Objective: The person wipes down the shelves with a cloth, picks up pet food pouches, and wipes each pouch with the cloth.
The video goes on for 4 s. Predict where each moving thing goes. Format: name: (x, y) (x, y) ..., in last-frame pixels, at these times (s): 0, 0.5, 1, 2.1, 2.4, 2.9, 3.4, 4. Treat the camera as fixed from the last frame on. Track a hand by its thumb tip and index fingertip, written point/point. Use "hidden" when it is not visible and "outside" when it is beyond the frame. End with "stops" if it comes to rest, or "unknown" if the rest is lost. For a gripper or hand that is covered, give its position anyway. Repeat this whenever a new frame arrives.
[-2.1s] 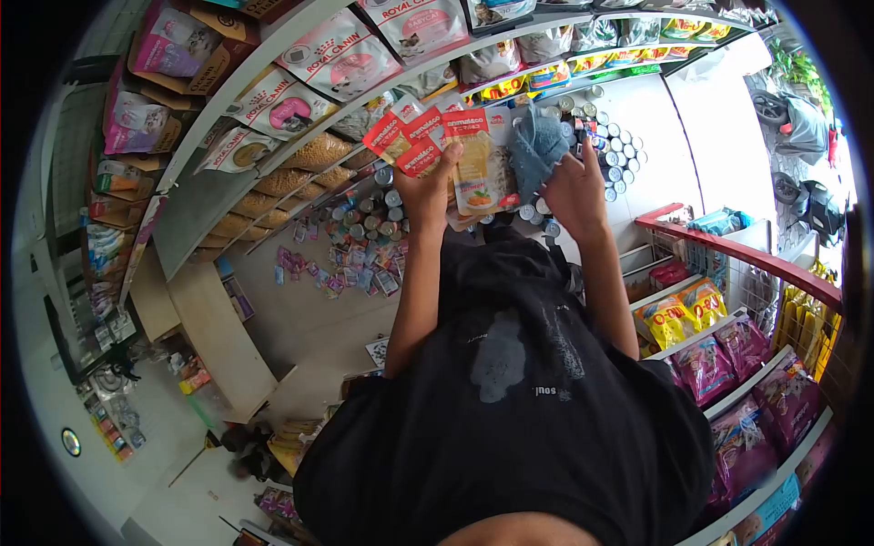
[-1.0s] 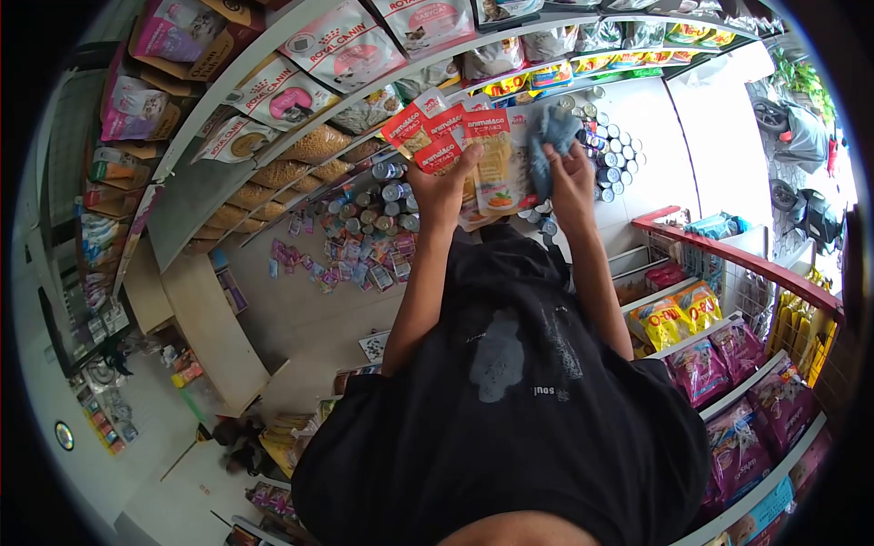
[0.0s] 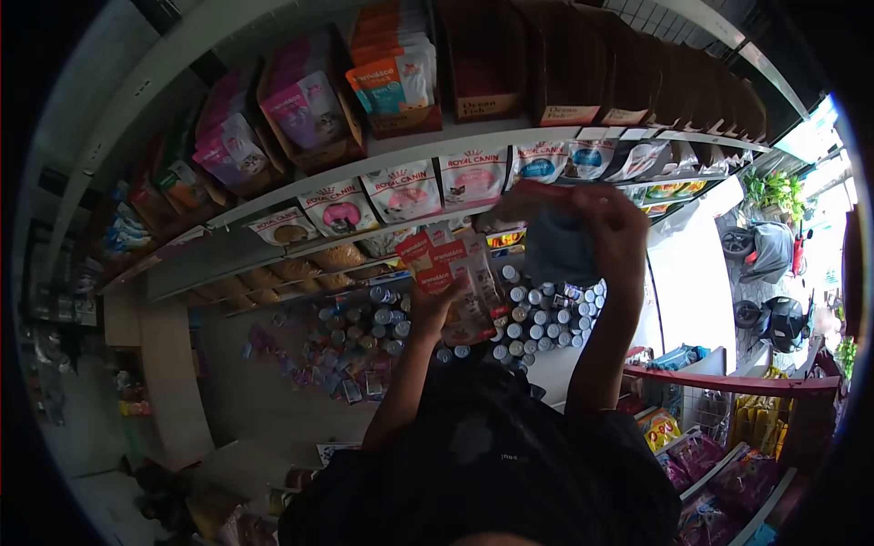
blue cloth: (560, 246) (504, 125) (505, 116) (566, 96) (552, 109) (536, 34) (509, 74) (520, 129)
bunch of red pet food pouches: (453, 277) (440, 280) (441, 281) (434, 286) (434, 285) (428, 284) stops
red pet food pouch: (526, 202) hidden hidden hidden hidden hidden hidden (469, 23)
left hand: (464, 282)/(452, 266) (449, 280)/(439, 262) (457, 283)/(449, 265) (447, 288)/(440, 267) (451, 285)/(445, 266) (446, 286)/(437, 267) (440, 284)/(434, 270) (435, 284)/(428, 269)
right hand: (577, 202)/(572, 195) (497, 79)/(506, 74) (469, 75)/(481, 71) (494, 62)/(501, 62) (478, 69)/(485, 72) (440, 14)/outside (449, 21)/(461, 2) (485, 67)/(479, 57)

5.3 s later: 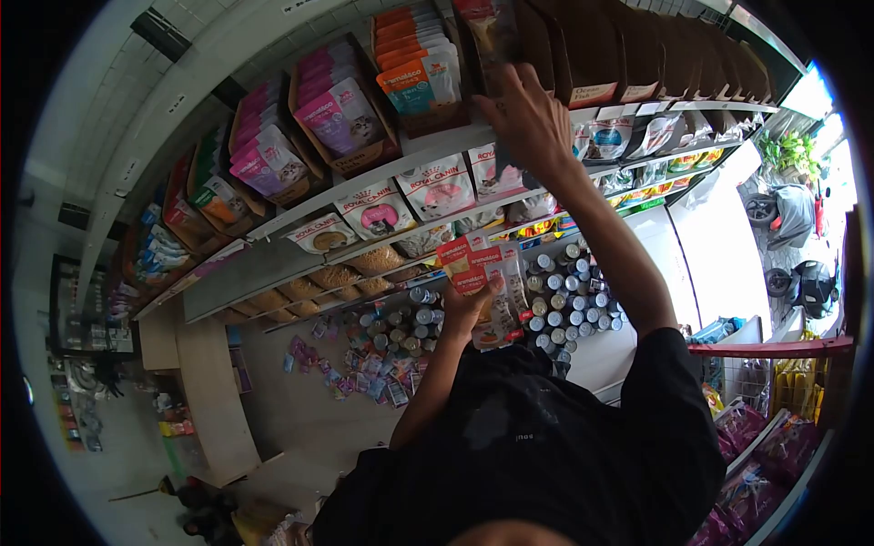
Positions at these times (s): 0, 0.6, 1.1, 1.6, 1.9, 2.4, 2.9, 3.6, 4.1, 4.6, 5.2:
blue cloth: (508, 157) (440, 174) (441, 186) (439, 181) (437, 187) (518, 180) (535, 157) (534, 120) (517, 127) (508, 271) (521, 268)
bunch of red pet food pouches: (485, 283) (480, 284) (468, 289) (471, 286) (471, 287) (474, 287) (488, 280) (494, 274) (491, 276) (470, 260) (481, 247)
cardboard box of orange and teal pouches: (419, 75) (417, 81) (417, 86) (417, 94) (414, 99) (436, 136) stops
brown Ocean Fish display box: (505, 61) (517, 79) (517, 79) (517, 79) (517, 79) (517, 79) (509, 70) (505, 62) (505, 62) (505, 62) hidden
left hand: (495, 281)/(487, 268) (491, 280)/(481, 268) (477, 281)/(469, 271) (487, 284)/(479, 269) (485, 284)/(478, 271) (484, 283)/(477, 271) (501, 280)/(495, 267) (505, 273)/(497, 260) (502, 271)/(495, 262) (488, 267)/(483, 263) (489, 257)/(498, 255)
right hand: (468, 119)/(495, 111) (401, 122)/(480, 54) (411, 118)/(479, 44) (401, 130)/(492, 65) (398, 138)/(495, 71) (512, 108)/(539, 82) (521, 107)/(517, 102) (521, 54)/(515, 45) (502, 57)/(498, 51) (508, 276)/(515, 261) (529, 285)/(549, 255)

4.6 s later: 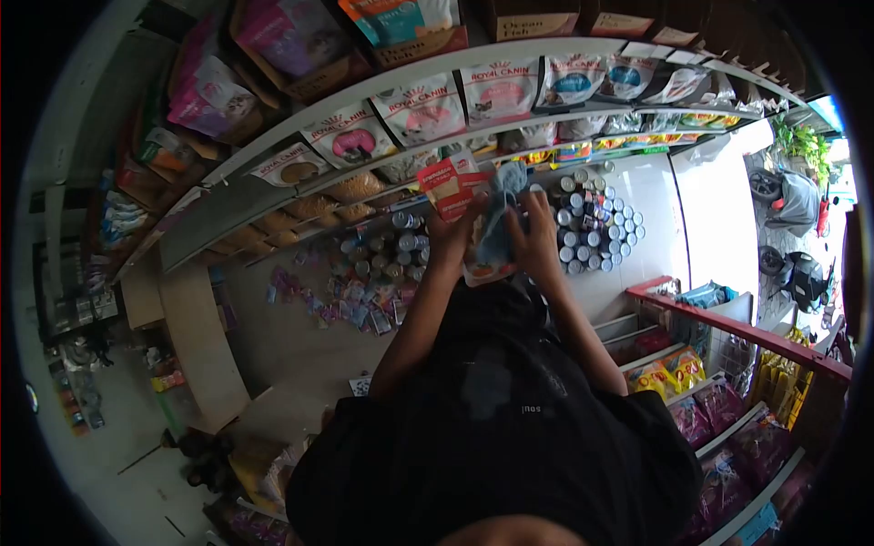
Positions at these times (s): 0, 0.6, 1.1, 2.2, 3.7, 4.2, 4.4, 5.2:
blue cloth: (501, 212) (516, 209) (513, 198) (574, 190) (512, 181) (555, 175) (576, 194) (555, 226)
bunch of red pet food pouches: (457, 195) (470, 181) (466, 202) (465, 217) (464, 249) (471, 255) (465, 251) (495, 269)
red pet food pouch: hidden (504, 264) (490, 235) (527, 219) (510, 212) (522, 192) (524, 194) (539, 253)
left hand: (478, 205)/(472, 200) (480, 194)/(490, 191) (458, 197)/(476, 189) (469, 215)/(477, 204) (462, 260)/(486, 212) (460, 267)/(480, 224) (465, 253)/(476, 205) (494, 291)/(505, 252)
right hand: (500, 218)/(510, 201) (525, 232)/(549, 197) (518, 223)/(537, 202) (553, 208)/(546, 205) (528, 182)/(533, 158) (571, 181)/(559, 175) (602, 186)/(584, 174) (546, 230)/(551, 216)

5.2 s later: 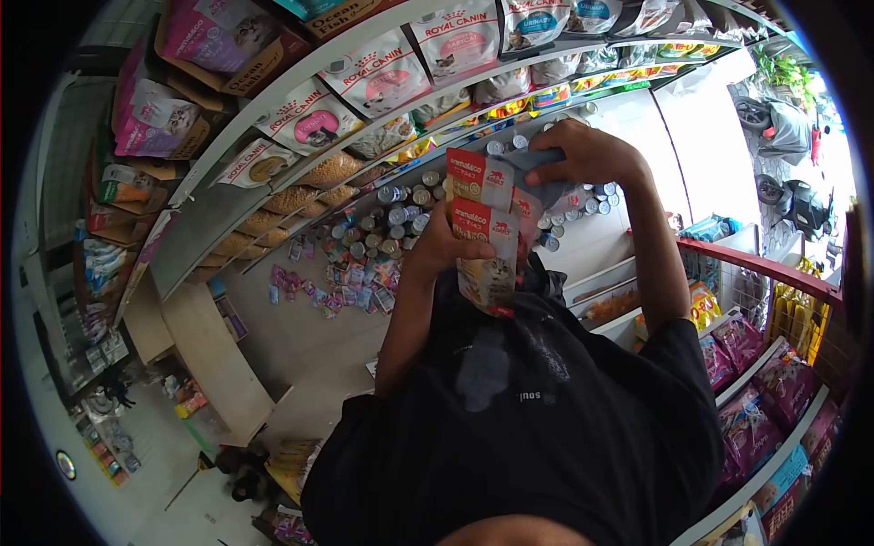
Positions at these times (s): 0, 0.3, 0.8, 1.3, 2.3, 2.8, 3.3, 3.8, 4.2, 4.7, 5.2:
blue cloth: (542, 173) (526, 128) (537, 150) (504, 122) (519, 123) (520, 98) (524, 95) (536, 104) (584, 96) (541, 135) (560, 125)
bunch of red pet food pouches: (485, 229) (481, 222) (483, 226) (468, 219) (455, 211) (461, 206) (463, 204) (453, 206) (465, 208) stops
red pet food pouch: (530, 205) (549, 177) (558, 188) (537, 169) (519, 172) (518, 156) (519, 153) (502, 150) (519, 133) (503, 125) (512, 142)
left hand: (487, 254)/(492, 209) (486, 245)/(486, 201) (485, 251)/(490, 203) (473, 237)/(480, 187) (450, 223)/(456, 175) (456, 211)/(459, 164) (460, 210)/(460, 166) (442, 211)/(458, 161) (442, 202)/(461, 146) (454, 208)/(464, 145) (452, 218)/(466, 158)
right hand: (533, 179)/(536, 163) (528, 125)/(534, 115) (527, 171)/(523, 155) (521, 151)/(530, 141) (528, 142)/(532, 119) (523, 112)/(532, 121) (527, 114)/(530, 109) (539, 121)/(534, 119) (582, 90)/(558, 86) (547, 119)/(535, 119) (571, 102)/(557, 113)

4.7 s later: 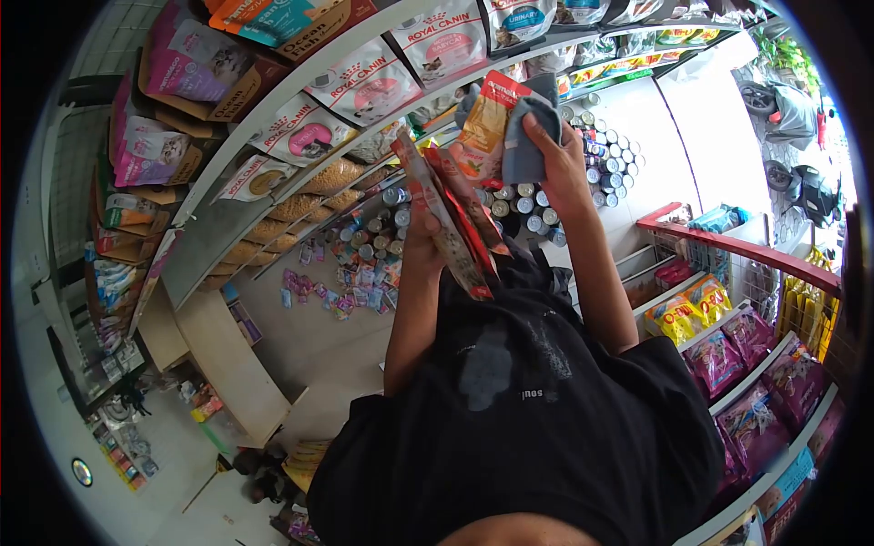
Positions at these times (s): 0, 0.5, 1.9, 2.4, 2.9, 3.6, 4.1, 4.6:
blue cloth: (529, 136) (547, 125) (545, 131) (524, 158) (590, 215) outside outside (461, 92)
bunch of red pet food pouches: (451, 214) (450, 220) (452, 228) (471, 226) (469, 227) (449, 207) (444, 211) (446, 192)
red pet food pouch: (488, 130) (497, 146) (491, 157) (494, 138) (516, 142) outside outside hidden
left hand: (437, 219)/(450, 152) (437, 229)/(454, 164) (440, 237)/(451, 175) (459, 239)/(469, 184) (459, 241)/(471, 179) (428, 218)/(443, 155) (436, 215)/(447, 162) (425, 184)/(445, 168)
right hand: (533, 120)/(523, 120) (556, 100)/(544, 112) (558, 112)/(538, 106) (537, 132)/(521, 137) (572, 144)/(549, 150) outside outside (533, 53)/(509, 48)

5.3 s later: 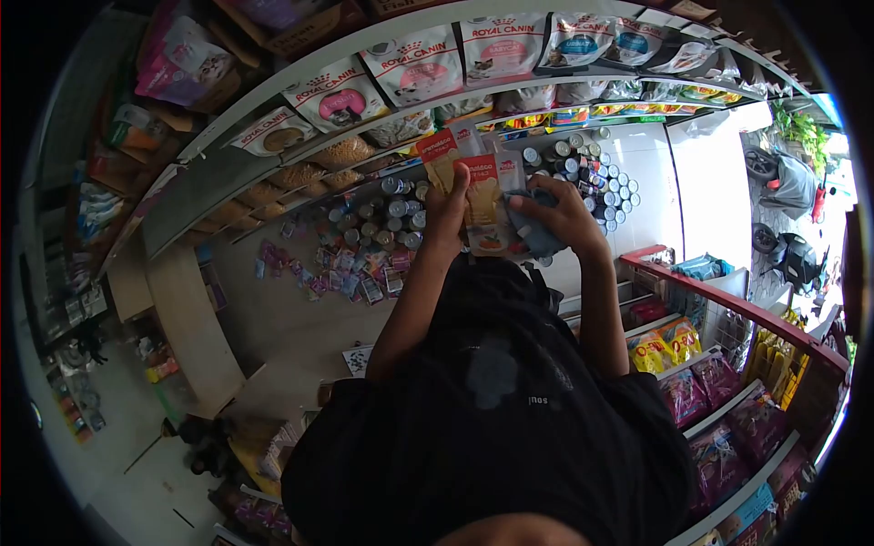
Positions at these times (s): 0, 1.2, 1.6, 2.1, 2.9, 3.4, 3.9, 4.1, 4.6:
blue cloth: (535, 221) (554, 211) (553, 196) (586, 163) (561, 146) (601, 142) (549, 151) (546, 145) (550, 143)
bunch of red pet food pouches: (455, 167) (458, 221) (475, 221) (485, 237) (501, 222) (490, 220) (501, 220) stops
red pet food pouch: (492, 205) (538, 157) (521, 147) (536, 167) (521, 143) (540, 162) (524, 178) (518, 171) (531, 178)
left hand: (470, 174)/(466, 170) (441, 180)/(484, 155) (471, 229)/(496, 167) (481, 213)/(492, 166) (504, 256)/(502, 192) (492, 256)/(493, 192) (502, 262)/(502, 202) (493, 264)/(499, 203) (502, 262)/(505, 205)
right hand: (514, 207)/(523, 201) (563, 181)/(560, 184) (584, 166)/(566, 164) (610, 147)/(579, 131) (571, 147)/(540, 140) (622, 126)/(587, 109) (542, 149)/(585, 125) (550, 136)/(610, 127) (555, 155)/(556, 157)

